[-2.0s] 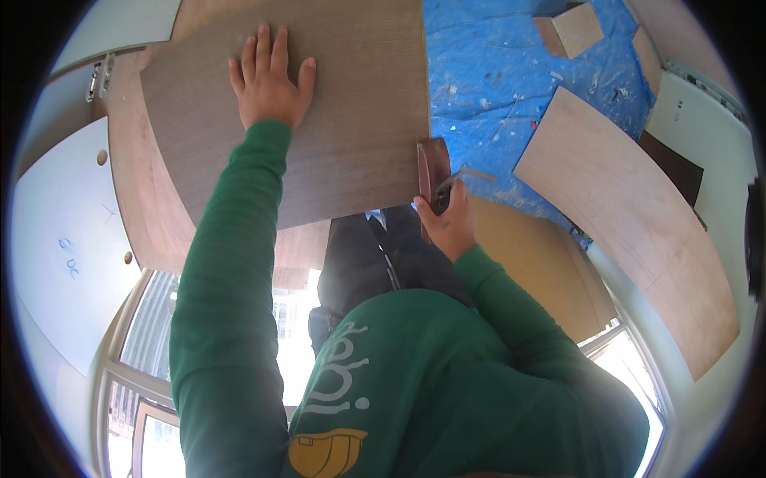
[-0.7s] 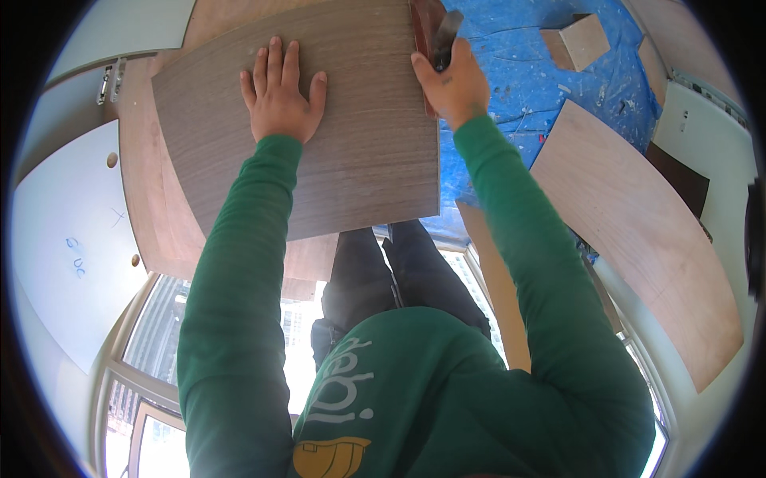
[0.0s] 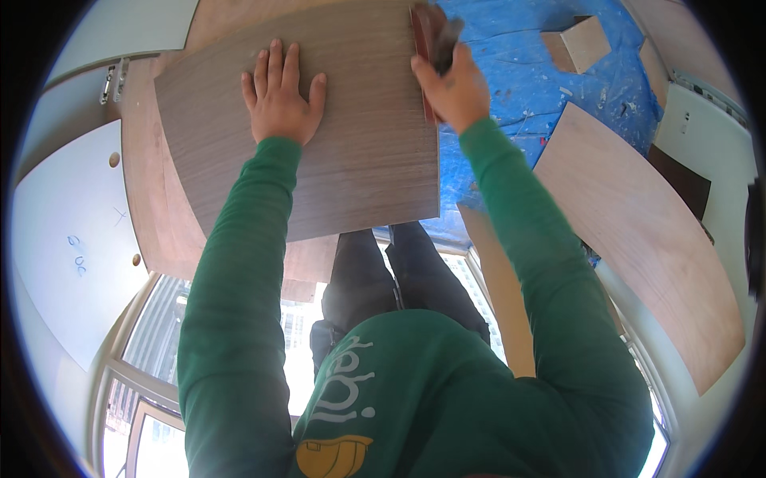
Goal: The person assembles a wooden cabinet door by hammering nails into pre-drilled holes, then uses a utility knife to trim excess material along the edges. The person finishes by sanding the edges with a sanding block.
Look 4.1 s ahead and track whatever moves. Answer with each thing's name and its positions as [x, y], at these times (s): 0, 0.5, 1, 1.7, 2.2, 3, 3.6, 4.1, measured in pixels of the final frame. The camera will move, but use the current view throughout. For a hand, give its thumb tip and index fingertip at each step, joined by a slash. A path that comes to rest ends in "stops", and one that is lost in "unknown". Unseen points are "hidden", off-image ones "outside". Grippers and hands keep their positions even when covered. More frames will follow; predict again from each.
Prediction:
wooden hand plane: [432, 54] [424, 28] [435, 117] [434, 27] [428, 18] [456, 221] [430, 27] [436, 37]
right hand: [415, 64]/[449, 55] outside [418, 131]/[449, 122] [415, 21]/[449, 24] outside [439, 231]/[462, 224] outside [416, 42]/[451, 40]

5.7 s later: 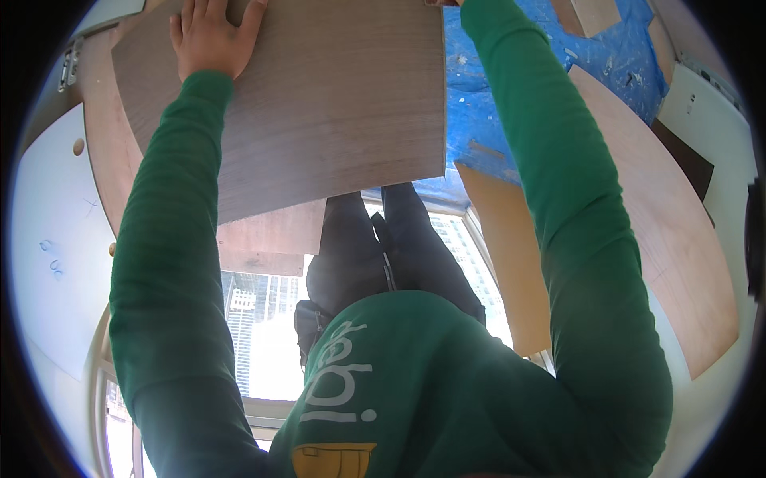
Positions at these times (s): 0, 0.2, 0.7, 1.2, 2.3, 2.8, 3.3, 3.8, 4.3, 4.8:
wooden hand plane: [440, 2] [431, 47] [453, 204] outside [445, 4] [470, 175] outside [441, 3] [465, 196] [503, 161]
right hand: outside outside [436, 204]/[461, 198] outside [425, 6]/[464, 8] [451, 176]/[475, 176] outside outside [460, 191]/[464, 182] [529, 161]/[485, 136]

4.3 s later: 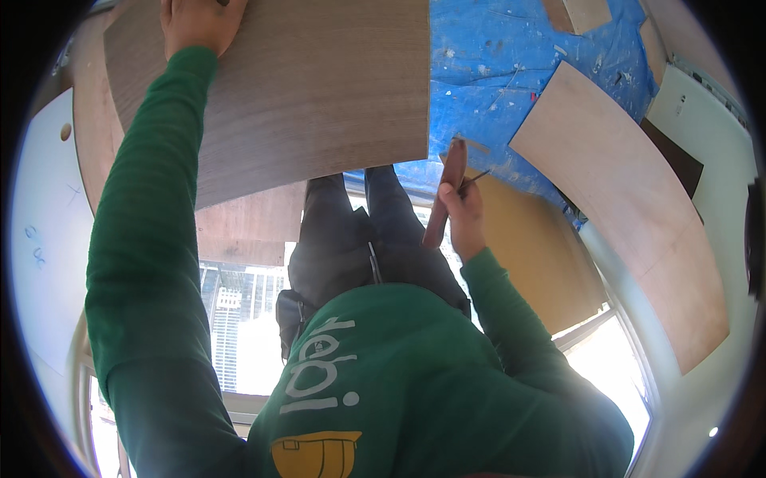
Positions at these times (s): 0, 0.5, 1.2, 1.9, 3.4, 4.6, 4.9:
wooden hand plane: [449, 189] [488, 152] [467, 113] [467, 120] [453, 114] [508, 119] [490, 65]
left hand: outside [333, 32]/outside [457, 149]/[462, 158] [450, 156]/[451, 164] [437, 148]/[435, 147] [458, 163]/[442, 117] [289, 7]/[268, 10]
right hand: [443, 184]/[449, 175] [516, 151]/[471, 127] [479, 149]/[485, 117] [494, 148]/[496, 146] [497, 144]/[499, 144] [504, 131]/[465, 109] [473, 69]/[473, 80]

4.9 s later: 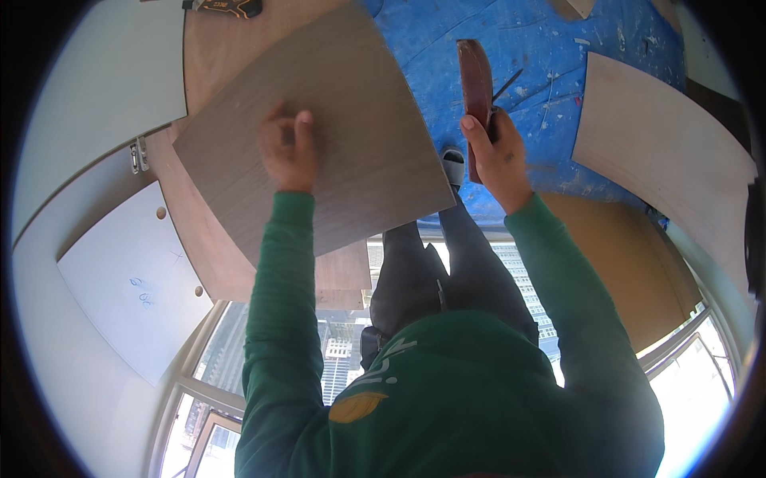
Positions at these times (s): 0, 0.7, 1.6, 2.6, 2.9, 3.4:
wooden hand plane: [478, 108] [380, 17] hidden [467, 198] [497, 214] [390, 29]
left hand: [306, 116]/[294, 119] [278, 96]/[248, 83] [280, 93]/[247, 79] [274, 98]/[242, 85] [273, 96]/[242, 83] [278, 94]/[247, 80]
right hand: [459, 120]/[472, 125] outside outside [449, 209]/[477, 205] [478, 227]/[497, 220] [369, 24]/[406, 15]

